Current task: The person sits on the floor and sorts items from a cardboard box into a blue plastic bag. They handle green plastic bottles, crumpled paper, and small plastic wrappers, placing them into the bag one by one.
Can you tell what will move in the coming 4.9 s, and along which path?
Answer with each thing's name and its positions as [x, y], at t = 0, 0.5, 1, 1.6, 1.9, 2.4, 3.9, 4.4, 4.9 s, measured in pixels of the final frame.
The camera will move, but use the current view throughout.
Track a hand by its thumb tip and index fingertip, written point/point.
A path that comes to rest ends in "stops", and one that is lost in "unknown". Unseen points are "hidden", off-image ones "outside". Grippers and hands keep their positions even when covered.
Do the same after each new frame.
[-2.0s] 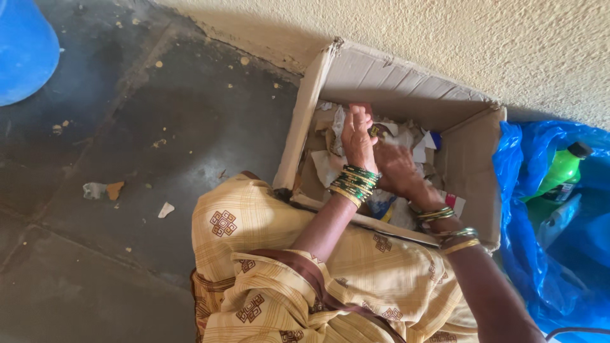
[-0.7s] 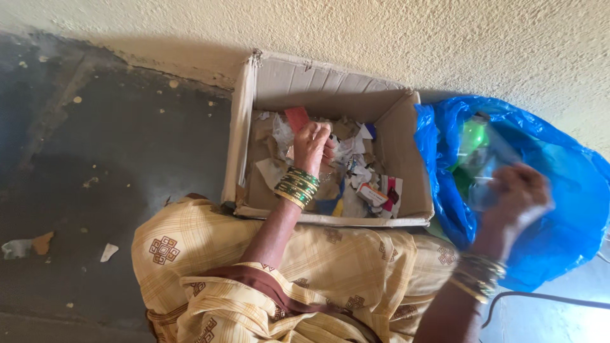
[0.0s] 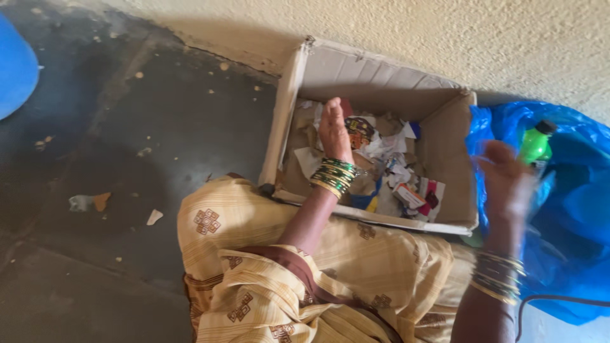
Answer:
translucent white plastic strip: hidden hidden [399, 186] [412, 158] [458, 147] [546, 207] hidden [530, 219] [530, 219]
clear wrapper with brown tape: hidden hidden [395, 134] [374, 116] [375, 116] [385, 119] hidden hidden hidden
left hand: [333, 106]/[338, 99] [331, 103]/[333, 97] [396, 135]/[384, 123] [362, 115]/[362, 113] [364, 114]/[364, 121] [373, 124]/[372, 117] [326, 104]/[332, 99] [323, 103]/[325, 96] [342, 100]/[345, 96]
right hand: [475, 160]/[489, 143] [341, 164]/[347, 139] [415, 136]/[414, 131] [415, 140]/[417, 129] [480, 138]/[486, 126] [580, 202]/[602, 193] [490, 164]/[519, 147] [340, 158]/[348, 124] [402, 131]/[401, 124]

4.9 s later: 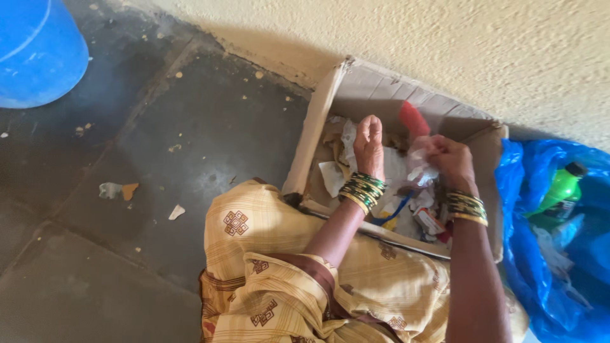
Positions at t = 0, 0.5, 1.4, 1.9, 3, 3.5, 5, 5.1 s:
bright pink plastic bag: [415, 124] [454, 157] [442, 148] [444, 129] outside [600, 248] hidden hidden
clear plastic pouch: hidden [452, 127] [441, 117] [424, 104] [416, 105] [449, 120] [442, 129] [448, 136]
pale lilac plastic bag: [421, 162] [422, 183] [413, 173] [407, 159] [403, 156] [418, 163] [417, 173] [416, 182]
dark printed foil wrapper: hidden hidden hidden hidden [433, 142] [449, 142] outside outside
left hand: [375, 120]/[375, 115] [429, 161]/[414, 133] [407, 151]/[408, 139] [403, 141]/[401, 136] [400, 140]/[398, 136] [420, 154]/[420, 146] [420, 156]/[419, 152] [424, 165]/[422, 161]
right hand: [426, 153]/[426, 146] [447, 167]/[452, 154] [480, 153]/[478, 153] [435, 168]/[444, 149] outside [530, 202]/[535, 189] [551, 213]/[551, 201] [480, 187]/[478, 179]

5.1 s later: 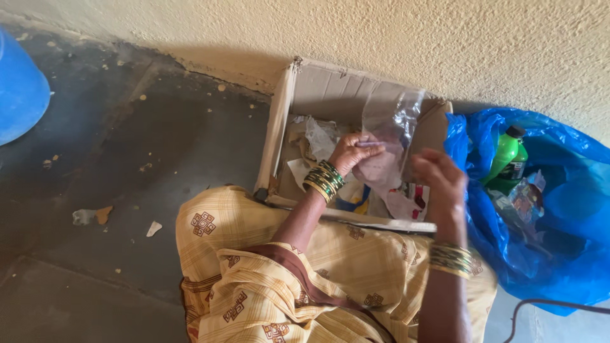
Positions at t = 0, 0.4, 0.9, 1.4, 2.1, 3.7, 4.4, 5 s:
clear plastic pouch: [393, 119] [411, 130] [536, 168] [541, 196] [520, 198] hidden hidden hidden
pale lilac plastic bag: [379, 168] [378, 181] [377, 162] [379, 153] [384, 149] [513, 206] stops
blue plastic scrap: [354, 202] [354, 202] [354, 202] [354, 202] [354, 202] [354, 202] [354, 202] [367, 184]
left hand: [380, 150]/[379, 146] [382, 165]/[381, 157] [373, 147]/[372, 145] [371, 142]/[366, 144] [378, 138]/[375, 142] [335, 117]/[343, 123] [334, 116]/[340, 116] [340, 117]/[348, 121]
right hand: [429, 163]/[428, 156] [427, 159]/[426, 157] [517, 195]/[527, 192] [544, 209]/[541, 210] [403, 166]/[403, 159] [549, 206]/[561, 194] [355, 192]/[372, 168] [380, 170]/[379, 167]

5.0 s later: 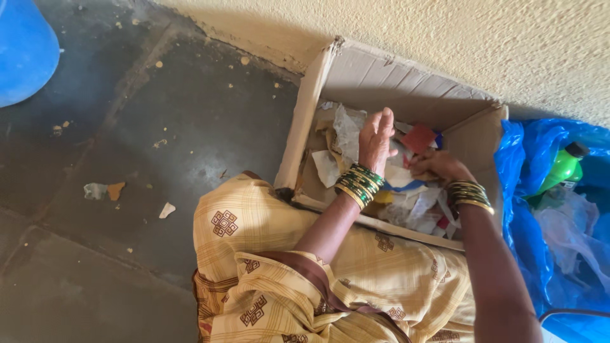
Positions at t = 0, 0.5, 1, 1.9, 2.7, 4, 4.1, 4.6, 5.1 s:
yellow plastic packet: hidden hidden [419, 123] [472, 132] outside [604, 229] [599, 231] stops
off-white flat scrap: hidden hidden hidden hidden hidden [608, 200] outside [600, 263] [600, 263]
thin white plastic scrap: hidden hidden hidden hidden hidden hidden hidden [434, 195] [488, 179]
pinkish-white paper piece: hidden hidden hidden [437, 158] [435, 139] [456, 140] [466, 146] [461, 150] [448, 150]
blue plastic scrap: [405, 186] [438, 143] [436, 137] [432, 125] hidden [453, 150] [459, 154] [454, 155] [452, 150]
small red wrapper: hidden [478, 125] [388, 122] [396, 125] [388, 118] [388, 121] [392, 125] stops
left hand: [387, 112]/[391, 114] [417, 132]/[398, 128] [410, 130]/[408, 113] [409, 142]/[412, 125] [405, 122]/[405, 126] [409, 126]/[416, 122] [412, 129]/[421, 127] [413, 134]/[423, 137] [408, 136]/[412, 135]
right hand: [415, 168]/[413, 165] [470, 145]/[476, 135] [403, 175]/[397, 153] [479, 140]/[481, 147] outside [587, 211]/[587, 211] outside [428, 176]/[429, 163] [501, 194]/[504, 187]

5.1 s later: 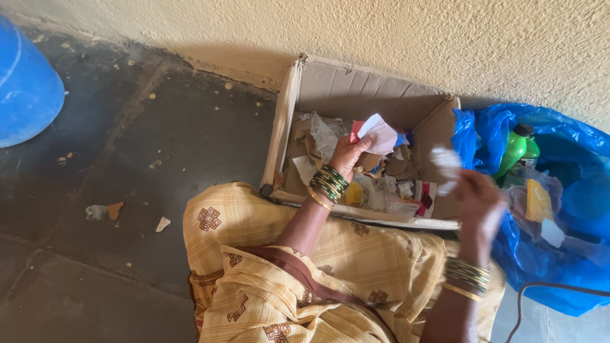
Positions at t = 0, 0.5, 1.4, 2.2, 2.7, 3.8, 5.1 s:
thin white plastic scrap: [445, 167] [555, 234] [555, 234] [555, 234] hidden hidden hidden
pinkish-white paper piece: [378, 134] [386, 141] [451, 160] [527, 220] stops
blue plastic scrap: [399, 140] [402, 146] [406, 157] [413, 149] [519, 172] hidden hidden
small red wrapper: [356, 131] [365, 134] [374, 141] [372, 137] [362, 133] [367, 130] [356, 131]
left hand: [372, 136]/[377, 136] [382, 143]/[383, 141] [383, 161]/[388, 153] [382, 159]/[385, 152] [377, 153]/[379, 145] [372, 138]/[381, 138] [359, 127]/[377, 132]
right hand: [464, 181]/[465, 175] [455, 167]/[459, 161] [471, 162]/[476, 161] [414, 160]/[412, 155] [514, 181]/[515, 180] [385, 162]/[389, 150] [382, 164]/[389, 154]

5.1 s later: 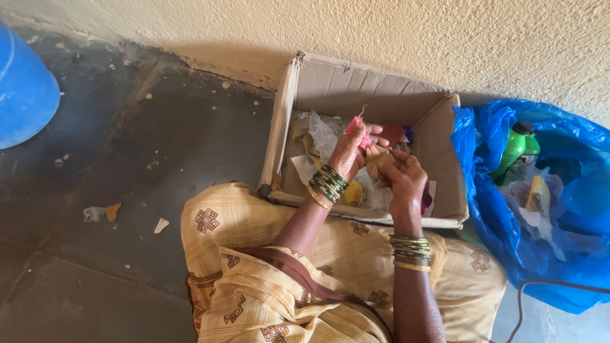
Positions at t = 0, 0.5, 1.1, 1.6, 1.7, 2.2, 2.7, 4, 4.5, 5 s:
small red wrapper: [357, 129] [365, 135] [383, 171] [519, 214] [553, 225] stops
brown tape scrap: [379, 162] [538, 175] hidden hidden hidden hidden hidden hidden hidden hidden
bunch of paper and cardboard scraps: hidden hidden hidden hidden hidden hidden [394, 174] [374, 134] [360, 144] [360, 141]
left hand: [360, 124]/[379, 130] [374, 141]/[378, 145] [383, 171]/[388, 169] [353, 118]/[356, 119] [354, 119]/[356, 121] [374, 140]/[361, 124] [374, 140]/[360, 122] [371, 135]/[376, 135] [362, 141]/[357, 126] [356, 132]/[356, 130]
right hand: [384, 162]/[392, 152] [531, 189]/[534, 184] [385, 176]/[389, 162] [553, 180]/[562, 175] [501, 170]/[507, 161] [392, 183]/[393, 145] [377, 197]/[382, 171] [371, 147]/[379, 130] [396, 140]/[390, 139] [390, 147]/[391, 149]

